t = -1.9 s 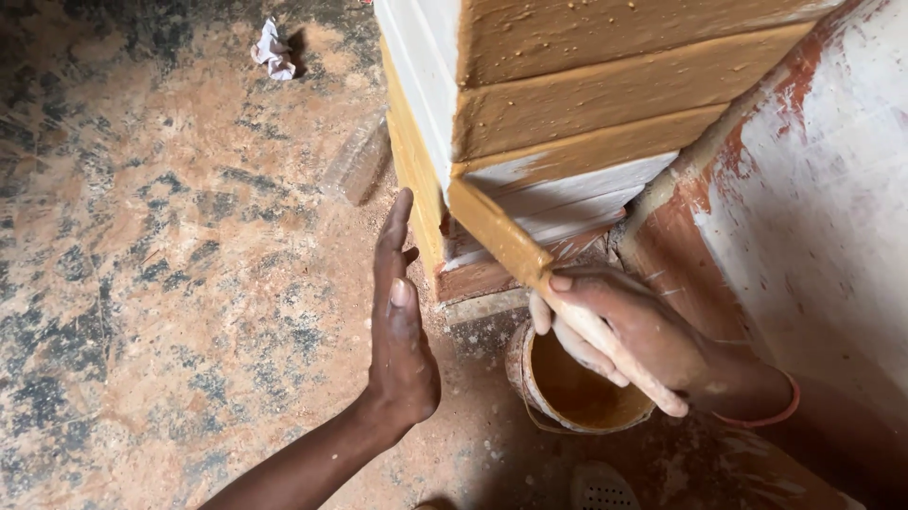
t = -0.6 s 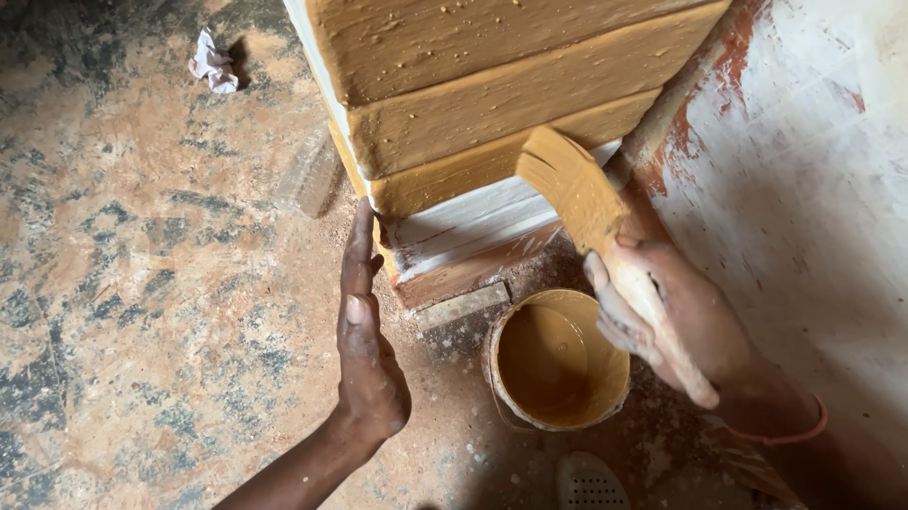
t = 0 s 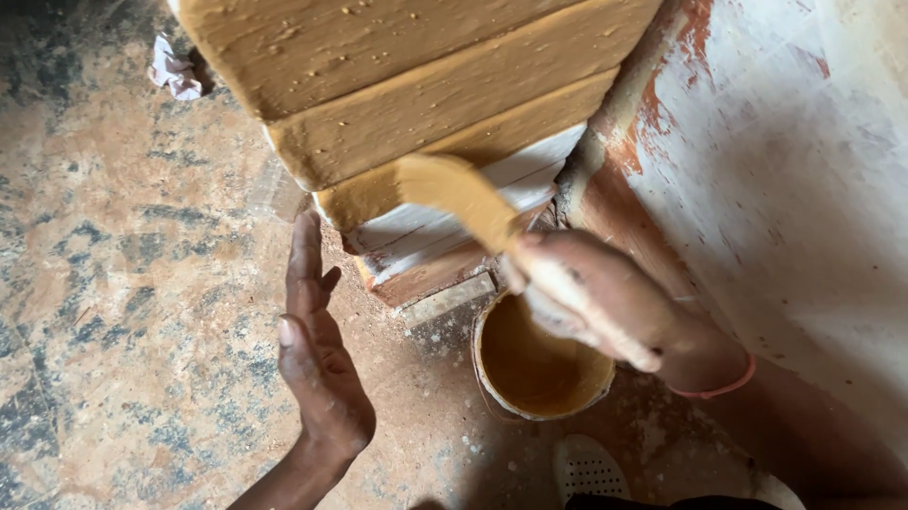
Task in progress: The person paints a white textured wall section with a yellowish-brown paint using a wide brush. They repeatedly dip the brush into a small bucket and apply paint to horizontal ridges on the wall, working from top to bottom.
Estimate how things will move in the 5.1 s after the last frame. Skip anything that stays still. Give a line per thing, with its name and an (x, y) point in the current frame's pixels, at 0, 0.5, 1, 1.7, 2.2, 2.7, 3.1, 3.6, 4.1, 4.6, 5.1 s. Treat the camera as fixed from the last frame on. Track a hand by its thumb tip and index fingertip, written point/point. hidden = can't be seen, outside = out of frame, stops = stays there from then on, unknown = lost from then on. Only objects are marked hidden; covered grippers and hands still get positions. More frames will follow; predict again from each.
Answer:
wide paintbrush with pale handle: (516, 248) (645, 216) (533, 246) (420, 344) (445, 313) (581, 224) (635, 198) (524, 271) (683, 178) (514, 276) (552, 229)
left hand: (286, 319)/(297, 221) (285, 316)/(305, 220) (275, 321)/(306, 227) (208, 352)/(221, 245) (236, 337)/(255, 234) (257, 321)/(285, 225) (275, 314)/(304, 219) (274, 314)/(295, 219) (275, 314)/(296, 218) (255, 320)/(258, 197) (227, 331)/(240, 203)
right hand: (527, 231)/(522, 286) (656, 213)/(619, 240) (542, 237)/(516, 282) (439, 339)/(432, 398) (469, 313)/(456, 369) (594, 214)/(563, 251) (646, 194)/(610, 224) (540, 268)/(530, 315) (705, 167)/(663, 199) (543, 270)/(527, 324) (573, 228)/(524, 263)

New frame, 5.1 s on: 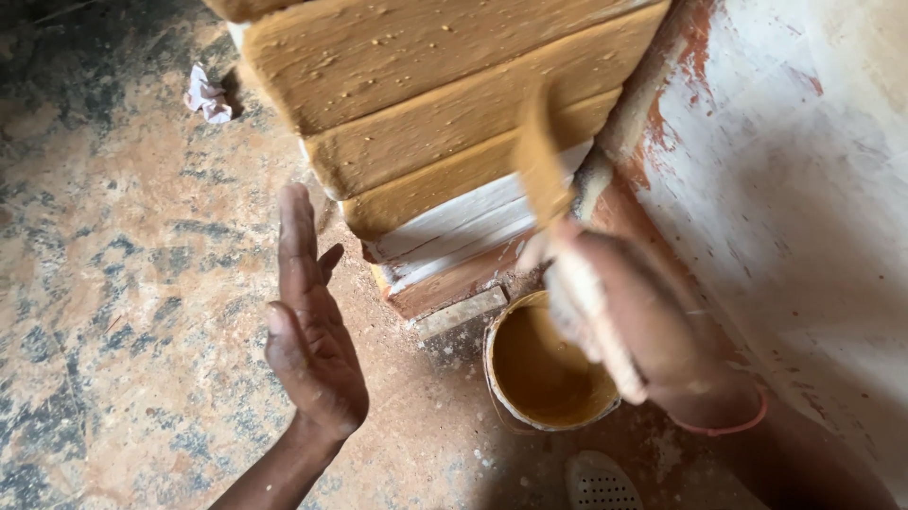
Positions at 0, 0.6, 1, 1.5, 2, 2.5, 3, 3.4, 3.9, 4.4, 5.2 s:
wide paintbrush with pale handle: (563, 234) (576, 241) (446, 278) (469, 292) (453, 328) (518, 252) (469, 310) (446, 330) (473, 335) (492, 325) (500, 328)
left hand: (270, 310)/(281, 201) (246, 316)/(261, 208) (257, 311)/(270, 213) (260, 315)/(263, 212) (266, 315)/(272, 211) (270, 311)/(279, 215) (273, 297)/(284, 216) (276, 288)/(317, 231) (376, 266)/(362, 246) (367, 259)/(363, 261) (391, 293)/(390, 293)
right hand: (583, 233)/(537, 265) (599, 250)/(539, 285) (470, 281)/(437, 327) (480, 285)/(459, 327) (458, 323)/(441, 358) (535, 271)/(497, 283) (487, 309)/(469, 340) (461, 328)/(444, 366) (489, 330)/(475, 371) (505, 318)/(489, 359) (511, 322)/(497, 361)

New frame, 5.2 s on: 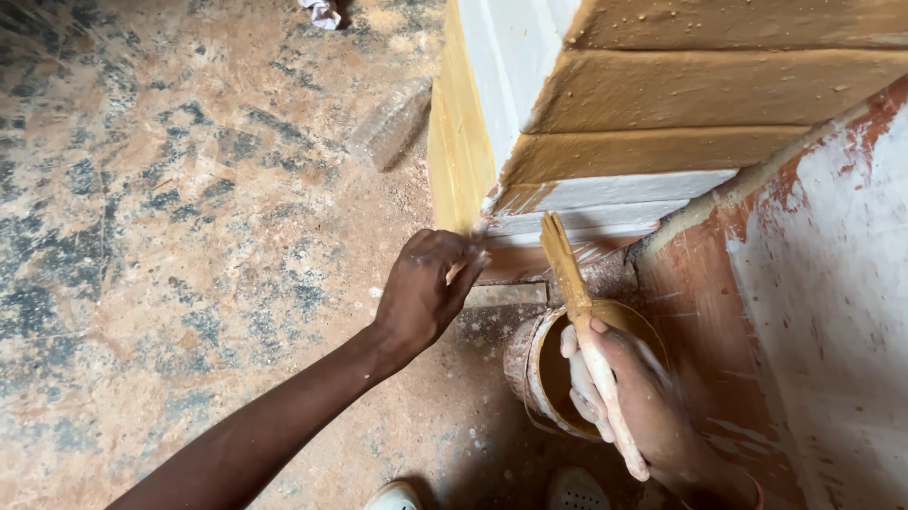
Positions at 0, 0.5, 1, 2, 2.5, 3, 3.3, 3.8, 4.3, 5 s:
wide paintbrush with pale handle: (585, 326) (576, 329) (574, 331) (573, 334) (568, 332) (557, 329) (557, 329) (545, 325) stops
left hand: (478, 258)/(475, 258) (489, 220)/(465, 204) (489, 215)/(478, 227) (485, 218)/(482, 216) (458, 273)/(435, 251) (487, 215)/(479, 188) (483, 196)/(479, 182) (446, 174)/(448, 155) (432, 193)/(443, 168) (405, 208)/(421, 170)
right hand: (600, 323)/(568, 355) (589, 324)/(559, 358) (590, 325)/(560, 359) (588, 324)/(558, 361) (585, 323)/(553, 357) (576, 320)/(544, 357) (574, 323)/(544, 357) (562, 316)/(531, 355) stops

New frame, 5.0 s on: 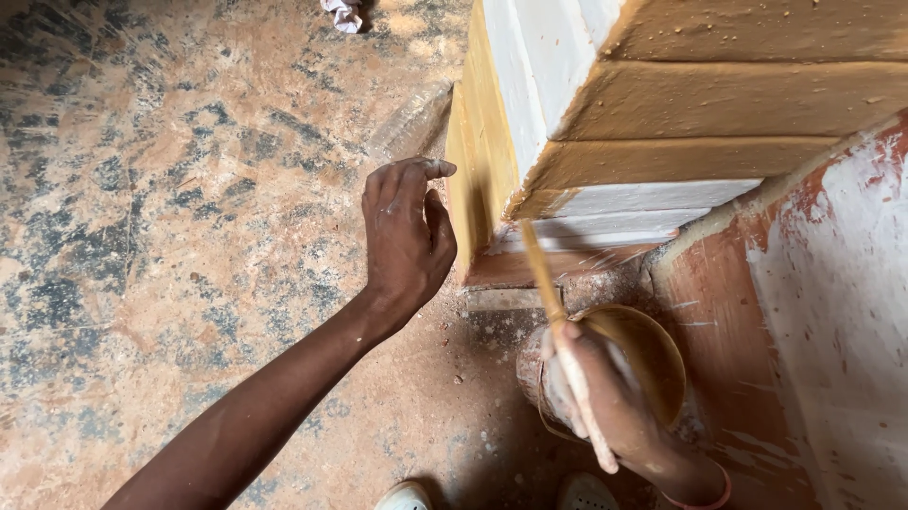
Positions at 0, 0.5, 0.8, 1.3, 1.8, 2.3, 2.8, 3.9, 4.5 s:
wide paintbrush with pale handle: (559, 329) (568, 303) (536, 329) (609, 314) (670, 387) (605, 356) (734, 362) (749, 319) (555, 305)
left hand: (426, 210)/(444, 173) (431, 210)/(448, 172) (429, 213)/(448, 175) (432, 206)/(452, 175) (455, 209)/(466, 184) (450, 218)/(460, 190) (449, 211)/(462, 194) (447, 212)/(449, 183) (440, 211)/(439, 180)
right hand: (583, 328)/(549, 360) (587, 303)/(557, 334) (557, 327)/(526, 359) (624, 313)/(583, 339) (691, 401)/(688, 389) (614, 396)/(609, 402) (746, 359)/(728, 342) (770, 351)/(770, 318) (560, 321)/(538, 315)

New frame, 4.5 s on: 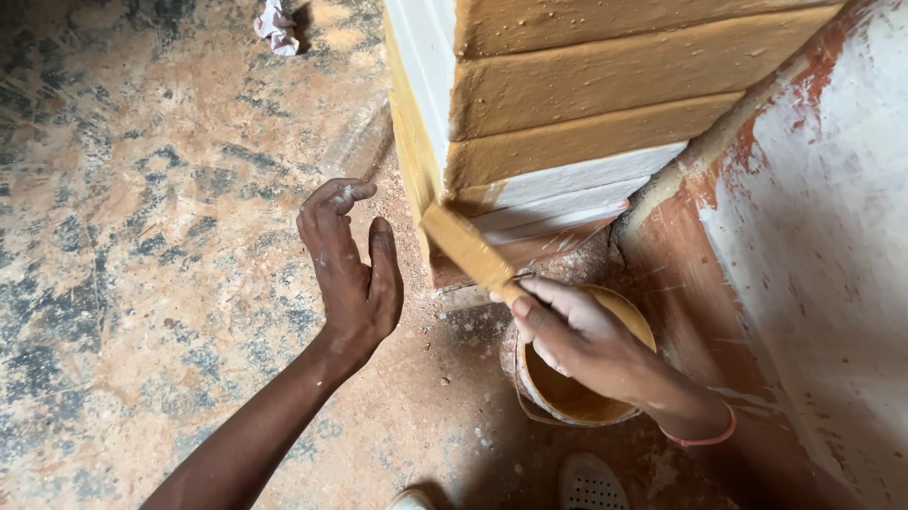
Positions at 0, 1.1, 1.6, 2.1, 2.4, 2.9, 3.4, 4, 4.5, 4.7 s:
wide paintbrush with pale handle: (514, 293) (578, 276) (552, 283) (592, 272) (677, 266) (575, 302) (639, 268) (679, 256) (681, 260) (703, 256)
left hand: (379, 222)/(370, 191) (379, 217)/(371, 191) (377, 220)/(367, 193) (386, 218)/(374, 188) (402, 220)/(391, 189) (429, 258)/(425, 185) (464, 262)/(442, 189) (445, 251)/(430, 182) (444, 250)/(415, 186) (439, 250)/(413, 191)
right hand: (519, 309)/(501, 305) (592, 283)/(569, 288) (556, 288)/(541, 296) (612, 271)/(588, 281) (689, 267)/(663, 270) (587, 309)/(570, 314) (648, 278)/(629, 281) (688, 262)/(666, 269) (691, 264)/(661, 270) (713, 255)/(694, 259)

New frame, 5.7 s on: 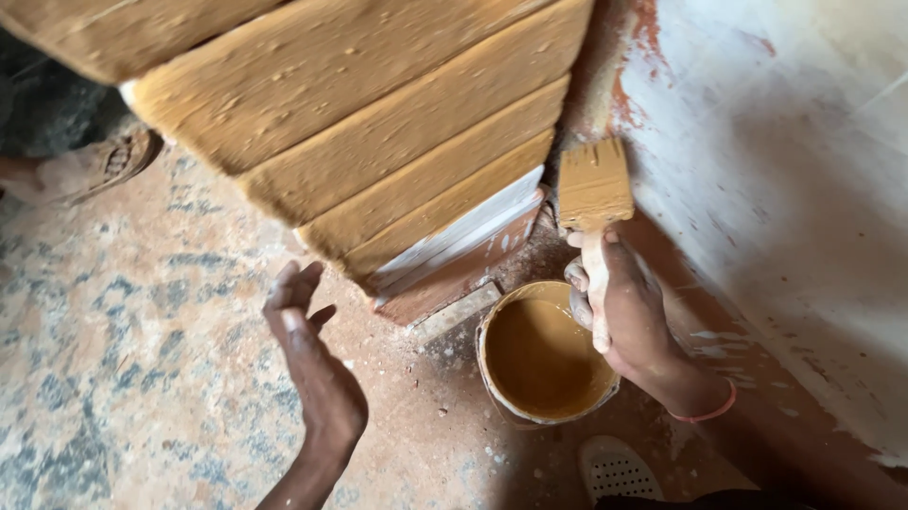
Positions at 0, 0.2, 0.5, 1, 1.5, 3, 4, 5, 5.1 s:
wide paintbrush with pale handle: (594, 238) (516, 275) (441, 357) (549, 261) (428, 346) (450, 330) (509, 266) (586, 242) (583, 268)
left hand: (292, 319)/(297, 266) (286, 313)/(295, 268) (272, 318)/(286, 267) (268, 311)/(289, 261) (253, 315)/(282, 262) (272, 313)/(302, 268) (275, 312)/(318, 265) stops
right hand: (612, 234)/(568, 243) (529, 262)/(493, 285) (457, 345)/(439, 378) (564, 261)/(528, 267) (439, 339)/(427, 358) (460, 342)/(456, 337) (516, 275)/(514, 278) (579, 249)/(581, 255) (591, 294)/(603, 287)

